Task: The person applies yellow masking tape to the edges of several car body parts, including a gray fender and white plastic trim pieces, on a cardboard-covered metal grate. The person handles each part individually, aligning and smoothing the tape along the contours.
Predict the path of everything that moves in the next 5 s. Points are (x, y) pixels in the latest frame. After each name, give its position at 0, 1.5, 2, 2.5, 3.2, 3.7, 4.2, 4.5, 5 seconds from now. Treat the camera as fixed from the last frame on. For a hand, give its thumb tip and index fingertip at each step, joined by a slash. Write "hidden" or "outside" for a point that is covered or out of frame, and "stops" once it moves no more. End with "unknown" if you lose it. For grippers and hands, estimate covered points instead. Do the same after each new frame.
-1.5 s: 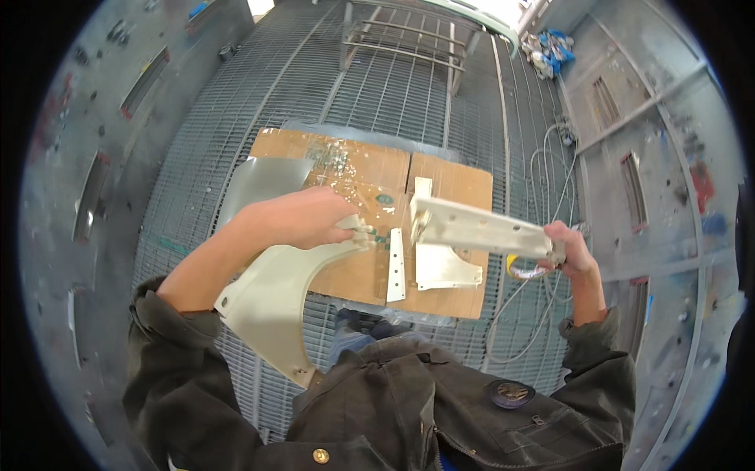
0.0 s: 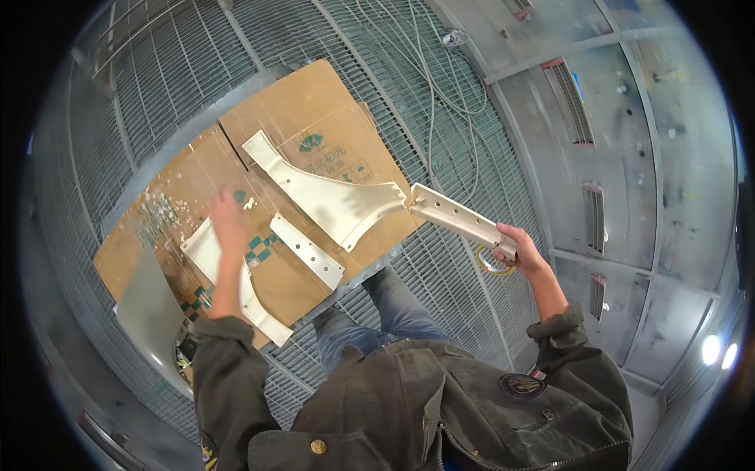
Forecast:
white curved fender panel: (336, 206) (346, 210) (347, 212) (348, 215) (346, 214) (320, 209) (312, 206) (311, 206) (308, 201)
white perforated trim strip: (464, 220) (447, 167) (445, 170) (443, 175) (460, 186) (427, 224) (417, 242) (419, 244) (409, 250)
yellow masking tape roll: (497, 259) (445, 190) (444, 194) (441, 200) (428, 216) (388, 249) (377, 259) (378, 260) (371, 262)
left hand: (247, 207)/(240, 191) (394, 192)/(395, 190) (396, 193)/(394, 191) (397, 198)/(395, 196) (404, 201)/(402, 198) (372, 220)/(370, 218) (359, 228)/(359, 227) stops
right hand: (499, 221)/(489, 238) (446, 169)/(445, 166) (445, 170)/(443, 173) (439, 175)/(439, 179) (428, 194)/(425, 194) (393, 221)/(388, 223) (387, 235)/(379, 242) (387, 235)/(378, 239) (374, 240)/(367, 245)

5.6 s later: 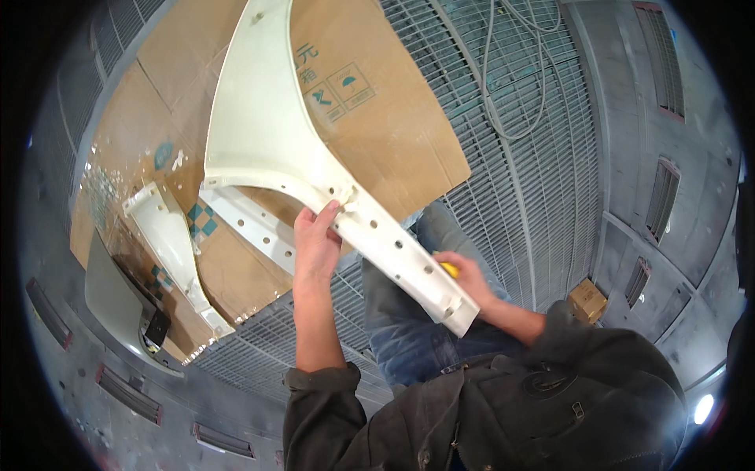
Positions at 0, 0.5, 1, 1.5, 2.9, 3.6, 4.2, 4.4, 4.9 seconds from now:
white curved fender panel: (262, 132) (252, 137) (271, 130) (276, 124) (260, 139) stops
white perforated trim strip: (405, 261) (403, 280) (410, 241) (401, 220) (383, 230) stops
yellow masking tape roll: (446, 271) (383, 129) (350, 146) (349, 144) (404, 192) (457, 185) (412, 165) (396, 129) (359, 140)
left hand: (331, 201)/(333, 190) (333, 211)/(333, 199) (346, 204)/(345, 200) (359, 212)/(348, 207) (411, 218)/(387, 211) (424, 242)/(421, 244) (412, 225)/(393, 219) (366, 225)/(327, 225) (345, 209)/(335, 204)
right hand: (431, 272)/(427, 264) (375, 176)/(369, 167) (361, 194)/(359, 186) (367, 186)/(362, 179) (432, 205)/(370, 195) (448, 183)/(445, 184) (418, 188)/(411, 184) (400, 157)/(394, 153) (364, 179)/(354, 174)

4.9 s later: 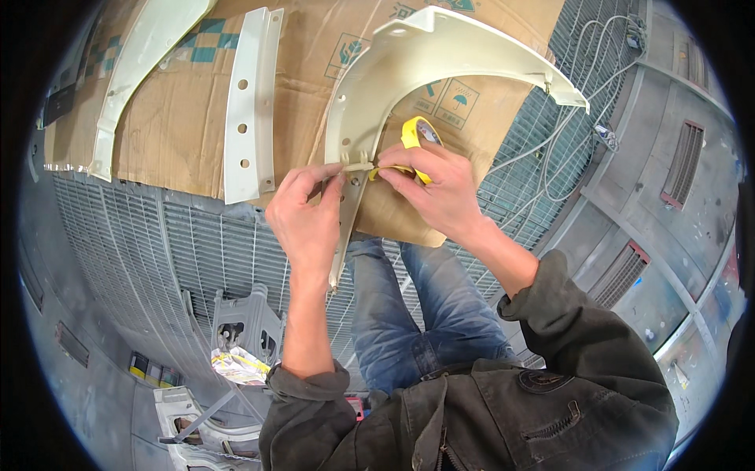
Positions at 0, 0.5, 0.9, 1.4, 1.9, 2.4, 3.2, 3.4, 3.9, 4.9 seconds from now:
yellow masking tape roll: (422, 146) (409, 144) (403, 139) (404, 133) (416, 122) (422, 124) (419, 123) (411, 123) (388, 112) (437, 105)
left hand: (338, 178)/(335, 165) (336, 174)/(333, 165) (339, 172)/(334, 165) (339, 170)/(334, 164) (342, 170)/(338, 164) (344, 169)/(340, 162) (342, 168)/(337, 159) (340, 168)/(330, 156) (341, 165)/(329, 155) (340, 163)/(320, 146)
right hand: (386, 175)/(387, 164) (370, 176)/(369, 168) (370, 173)/(366, 167) (365, 170)/(364, 161) (364, 154)/(368, 149) (369, 153)/(377, 151) (367, 144)/(378, 136) (375, 172)/(373, 159) (366, 166)/(376, 158) (369, 133)/(386, 124)

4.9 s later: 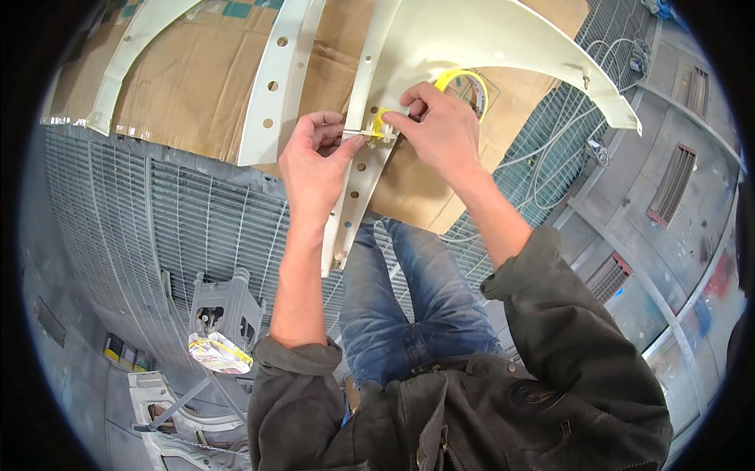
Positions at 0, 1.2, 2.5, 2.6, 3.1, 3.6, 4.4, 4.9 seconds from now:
yellow masking tape roll: (460, 97) (429, 167) (423, 75) (426, 75) hidden hidden (422, 117) (426, 120)
left hand: (360, 140)/(341, 120) (396, 190)/(384, 173) (359, 150)/(345, 159) (367, 133)/(350, 126) (369, 118)/(362, 119) (368, 115)/(362, 117) (356, 115)/(351, 121) (358, 106)/(336, 122)
right hand: (391, 114)/(407, 108) (425, 200)/(397, 143) (384, 110)/(409, 103) (382, 108)/(406, 100) (383, 105)/(404, 97) (397, 99)/(410, 96) (378, 91)/(404, 98) (403, 80)/(402, 94)

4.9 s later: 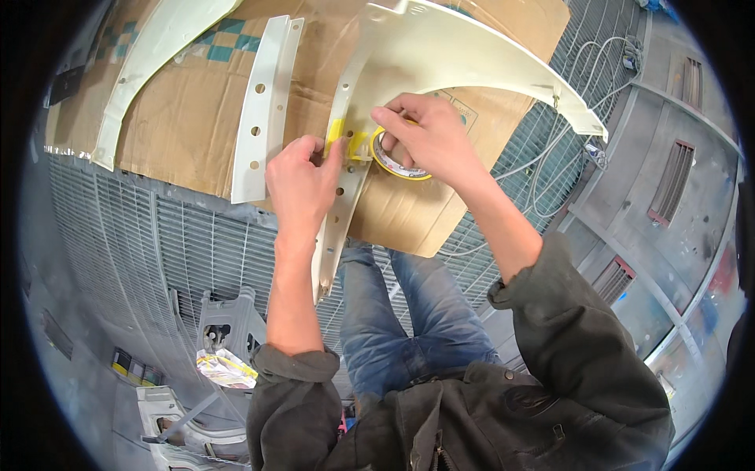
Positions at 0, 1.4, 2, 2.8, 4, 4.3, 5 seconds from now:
yellow masking tape roll: (403, 151) (440, 173) (439, 164) (418, 126) (406, 134) (391, 130) (387, 127)
left hand: (340, 140)/(322, 156) (344, 189)/(343, 171) (310, 186)/(298, 176) (348, 191)/(344, 187) (360, 182)/(355, 183) (343, 173)/(340, 181) (347, 156)/(341, 179)
right hand: (378, 114)/(381, 126) (430, 167)/(424, 137) (445, 182)/(411, 150) (407, 154)/(415, 138) (390, 149)/(402, 133) (376, 144)/(388, 127) (369, 139)/(383, 121)

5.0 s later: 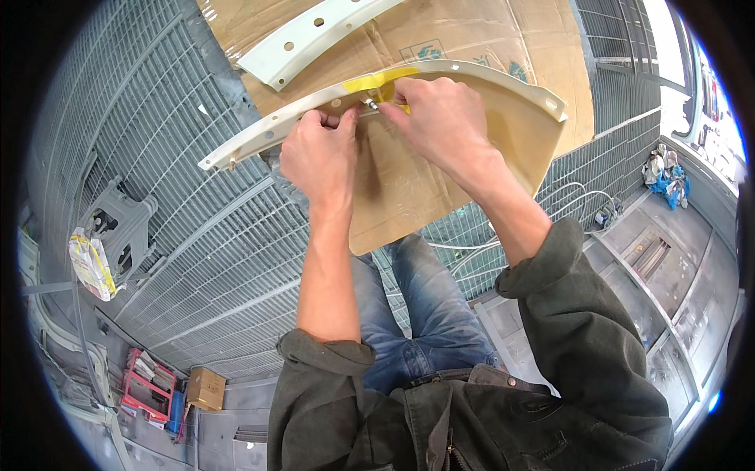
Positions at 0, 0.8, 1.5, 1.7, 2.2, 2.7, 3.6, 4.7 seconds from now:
white curved fender panel: (505, 106) (505, 106) (524, 111) (524, 113) (521, 117) (506, 95) (506, 62) (503, 63)
white perforated trim strip: (265, 133) (265, 133) (269, 120) (271, 117) (271, 119) (279, 120) (319, 130) (416, 179)
yellow masking tape roll: (408, 111) (411, 108) hidden hidden hidden (461, 152) (450, 182) (578, 112)
left hand: (354, 112)/(332, 128) (376, 108)/(355, 62) (381, 104)/(366, 77) (384, 100)/(369, 76) (386, 95)/(373, 76) (391, 91)/(362, 73) (407, 76)/(373, 68) (377, 108)/(361, 90)
right hand: (388, 109)/(408, 105) (396, 106)/(410, 102) (441, 115)/(449, 119) (435, 101)/(440, 106) (422, 97)/(430, 103) (451, 138)/(446, 137) (444, 170)/(436, 174) (550, 120)/(572, 88)

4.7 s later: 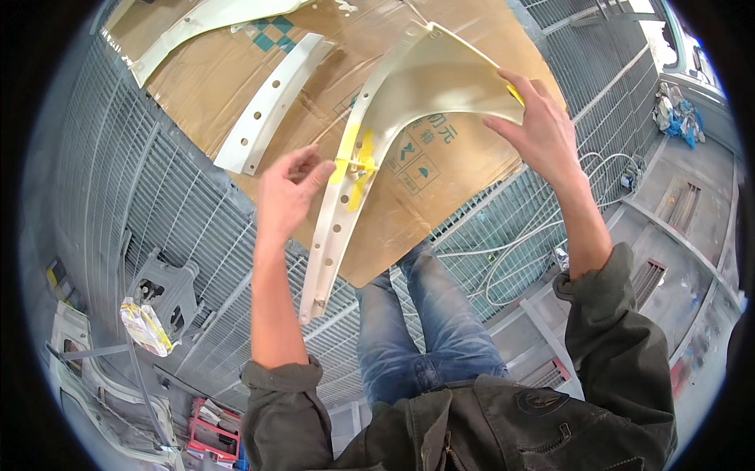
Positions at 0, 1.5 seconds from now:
white curved fender panel: (427, 80) (565, 277)
white perforated trim strip: (333, 235) (386, 329)
left hand: (330, 166)/(318, 151) (446, 342)/(468, 319)
right hand: (491, 117)/(504, 73) (618, 248)/(587, 235)

